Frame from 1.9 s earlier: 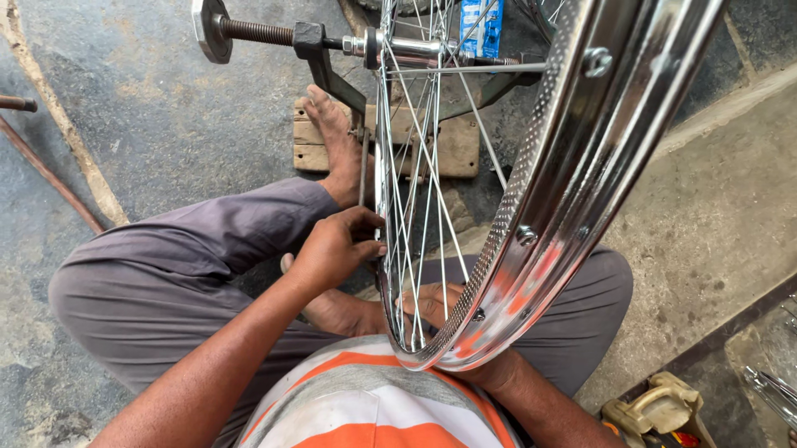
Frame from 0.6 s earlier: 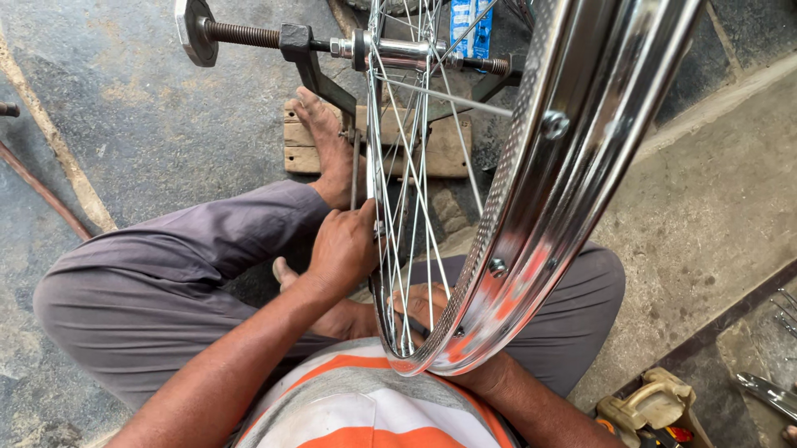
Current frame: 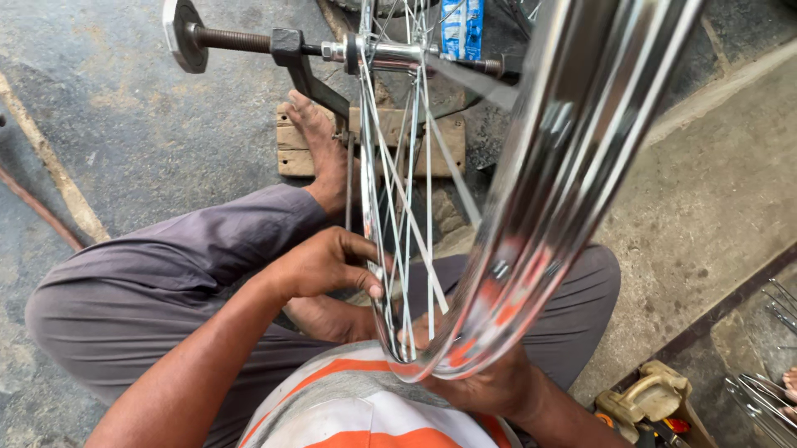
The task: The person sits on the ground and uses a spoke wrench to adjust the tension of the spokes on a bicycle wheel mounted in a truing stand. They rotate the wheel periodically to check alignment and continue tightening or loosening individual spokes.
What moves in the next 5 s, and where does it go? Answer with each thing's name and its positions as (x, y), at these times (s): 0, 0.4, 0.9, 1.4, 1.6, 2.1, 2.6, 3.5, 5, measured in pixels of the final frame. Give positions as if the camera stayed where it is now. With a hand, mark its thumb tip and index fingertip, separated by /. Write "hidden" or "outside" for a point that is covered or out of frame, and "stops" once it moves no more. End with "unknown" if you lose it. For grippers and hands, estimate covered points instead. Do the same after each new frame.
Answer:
small metal spoke wrench: (376, 274) (372, 234) (375, 224) (380, 294) (375, 257) (373, 236) (318, 235) (327, 242) (368, 243)
left hand: (384, 295)/(398, 272) (380, 244)/(372, 225) (380, 228)/(370, 197) (373, 301)/(399, 285) (378, 269)/(372, 240) (378, 244)/(370, 222) (329, 244)/(327, 226) (338, 253)/(334, 226) (371, 249)/(373, 224)
right hand: (408, 373)/(410, 349) (391, 338)/(392, 321) (389, 338)/(391, 323) (422, 385)/(425, 365) (402, 356)/(403, 324) (396, 329)/(395, 302) (396, 353)/(401, 329) (387, 330)/(391, 308) (396, 368)/(398, 342)

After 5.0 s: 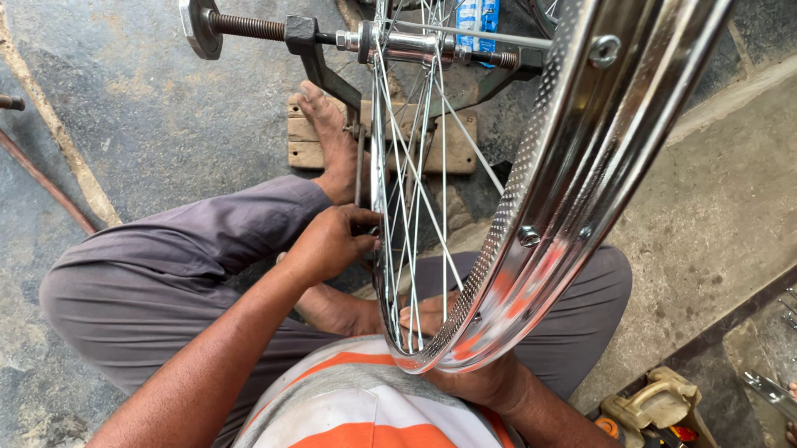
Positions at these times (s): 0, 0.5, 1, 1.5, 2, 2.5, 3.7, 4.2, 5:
small metal spoke wrench: (376, 236) (379, 246) (369, 216) (377, 238) (381, 233) (378, 232) (389, 262) (344, 234) (328, 235)
left hand: (378, 243)/(381, 218) (377, 253)/(382, 241) (366, 220)/(366, 207) (374, 233)/(382, 222) (387, 244)/(382, 225) (396, 248)/(403, 218) (393, 274)/(396, 251) (345, 240)/(350, 220) (329, 234)/(333, 216)
right hand: (400, 362)/(403, 336) (399, 364)/(405, 334) (397, 345)/(403, 314) (396, 345)/(402, 317) (396, 349)/(401, 323) (397, 356)/(400, 330) (393, 299)/(392, 270) (392, 316)/(391, 284) (403, 360)/(409, 329)

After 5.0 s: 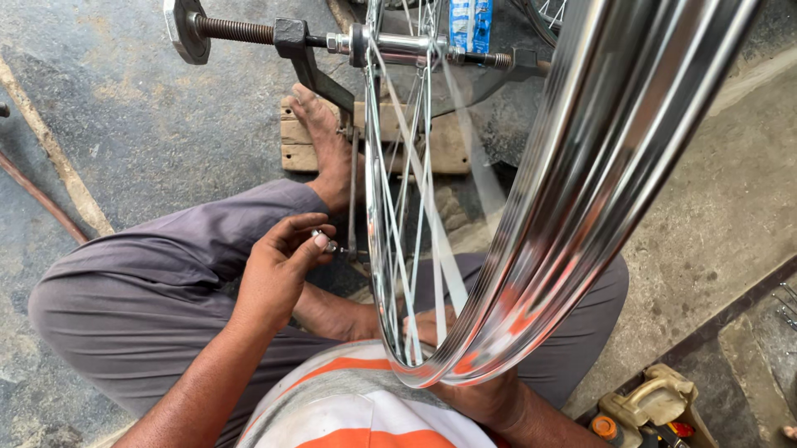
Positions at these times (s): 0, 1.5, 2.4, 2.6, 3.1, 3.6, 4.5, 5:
chrome spoked bicycle wheel: (538, 184) (535, 184) (544, 181) (544, 182) (525, 178) (522, 179) (534, 183) (536, 184)
small metal spoke wrench: (323, 239) (365, 249) (378, 270) (381, 282) (382, 291) (379, 259) (375, 244) (360, 225)
left hand: (324, 238)/(327, 220) (369, 258)/(372, 234) (370, 270)/(391, 260) (373, 284)/(400, 271) (369, 292)/(397, 279) (382, 274)/(378, 249) (377, 256)/(380, 231) (365, 227)/(366, 211)
right hand: (400, 365)/(406, 334) (395, 345)/(401, 306) (400, 370)/(409, 332) (410, 384)/(405, 345) (419, 390)/(417, 347) (397, 360)/(397, 322) (394, 353)/(397, 311) (400, 367)/(404, 325)

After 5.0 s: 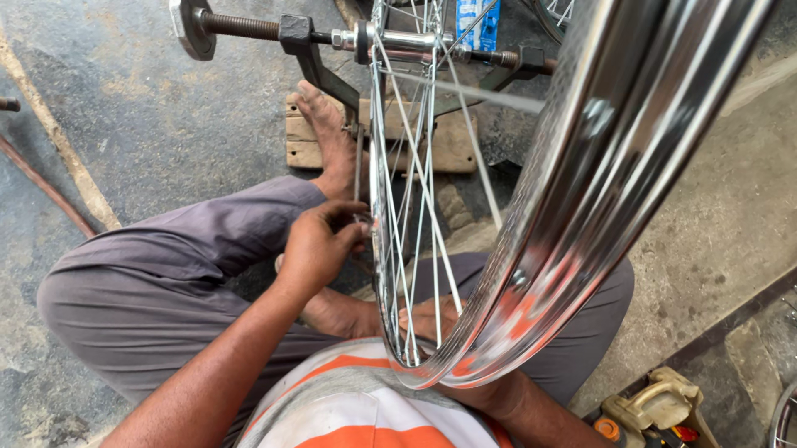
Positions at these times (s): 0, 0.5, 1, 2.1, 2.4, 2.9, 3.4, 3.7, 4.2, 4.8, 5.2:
chrome spoked bicycle wheel: (540, 184) (541, 182) (547, 187) (554, 184) (522, 185) (522, 182) (535, 182) (517, 160) (500, 82) (483, 60) (476, 44)
small metal spoke wrench: (364, 223) (377, 237) (381, 234) (394, 316) (383, 264) (379, 235) (381, 236) (379, 237) hidden hidden hidden
left hand: (369, 225)/(369, 209) (375, 242)/(376, 224) (384, 247)/(375, 225) (377, 325)/(412, 309) (388, 283)/(387, 257) (384, 247)/(380, 224) (390, 245)/(382, 226) (384, 248)/(377, 220) (378, 281)/(375, 259) (387, 276)/(382, 261) (352, 174)/(371, 137)
right hand: (401, 366)/(406, 324) (398, 365)/(403, 328) (399, 366)/(403, 329) (428, 396)/(436, 353) (403, 342)/(401, 311) (398, 300)/(394, 279) (401, 299)/(397, 278) (405, 247)/(401, 225) (394, 232)/(392, 222) (467, 127)/(475, 116) (459, 75)/(461, 44)

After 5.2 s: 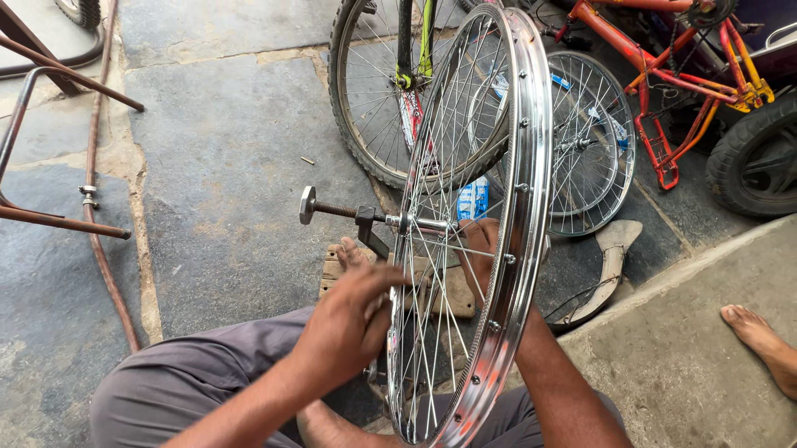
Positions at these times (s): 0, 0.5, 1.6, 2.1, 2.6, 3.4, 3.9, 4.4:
chrome spoked bicycle wheel: (471, 228) (465, 225) (459, 236) (461, 242) (469, 258) (498, 305) (508, 314) (507, 317)
left hand: (383, 306)/(399, 282) (454, 121)/(444, 98) (381, 225)/(389, 205) (376, 222)/(374, 228) (371, 265)/(373, 246) (362, 370)/(357, 375) stops
right hand: (459, 245)/(461, 227) (461, 223)/(462, 215) (460, 239)/(466, 248) (464, 235)/(467, 240) (466, 289)/(477, 286) (417, 381)/(418, 386) (421, 385)/(419, 395) (426, 373)/(419, 391)

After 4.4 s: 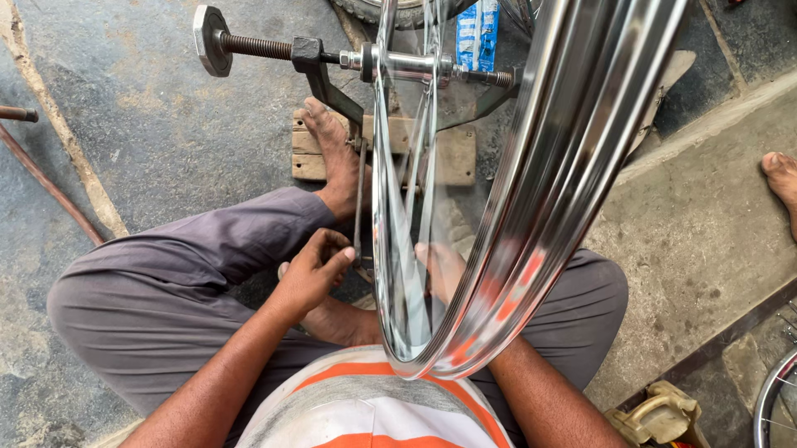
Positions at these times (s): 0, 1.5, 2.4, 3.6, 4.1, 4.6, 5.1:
right hand: (421, 246)/(415, 262) (416, 260)/(413, 265) stops

